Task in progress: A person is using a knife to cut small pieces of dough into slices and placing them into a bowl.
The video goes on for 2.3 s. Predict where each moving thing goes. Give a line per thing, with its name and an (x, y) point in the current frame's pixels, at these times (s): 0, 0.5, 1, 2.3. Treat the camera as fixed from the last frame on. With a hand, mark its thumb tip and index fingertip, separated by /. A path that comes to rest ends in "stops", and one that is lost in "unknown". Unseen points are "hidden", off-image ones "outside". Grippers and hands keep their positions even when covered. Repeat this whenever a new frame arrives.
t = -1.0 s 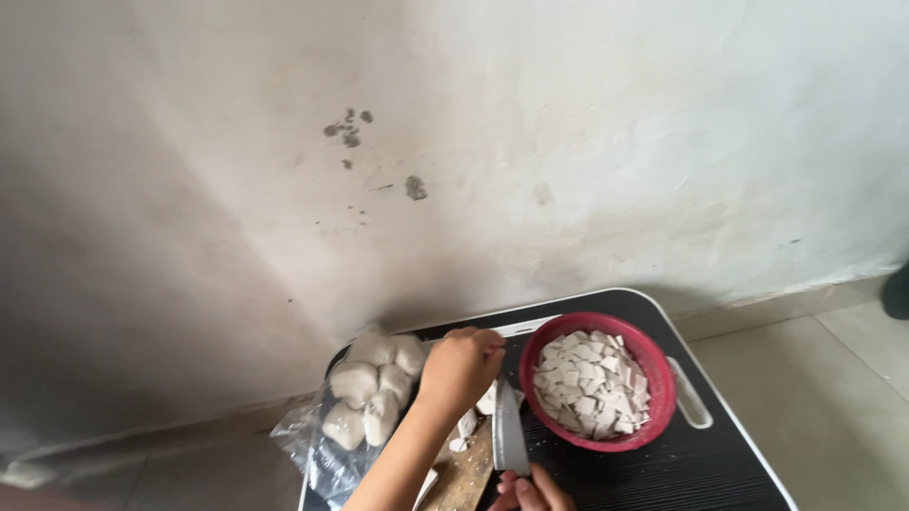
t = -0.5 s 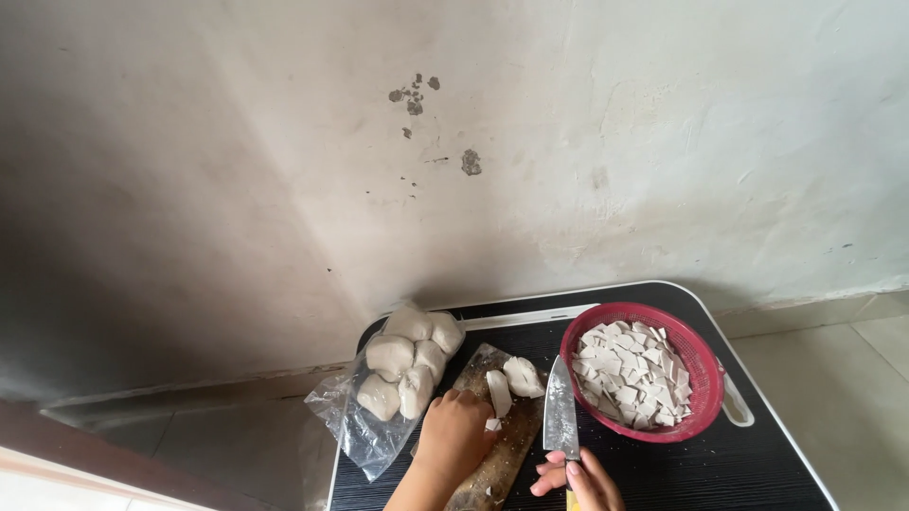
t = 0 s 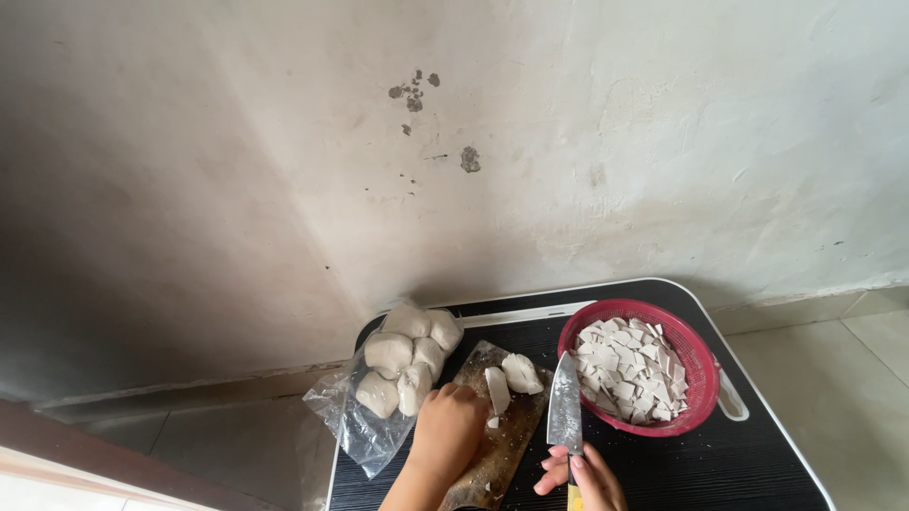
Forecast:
kitchen knife with yellow handle: (565, 420) (559, 420) (532, 394) (553, 420)
left hand: (466, 413)/(473, 420) (570, 361)/(564, 355) (603, 369)/(613, 369) (478, 422)/(480, 421)
right hand: (580, 460)/(552, 455) (573, 455)/(547, 453) (549, 460)/(535, 459) (569, 457)/(544, 452)

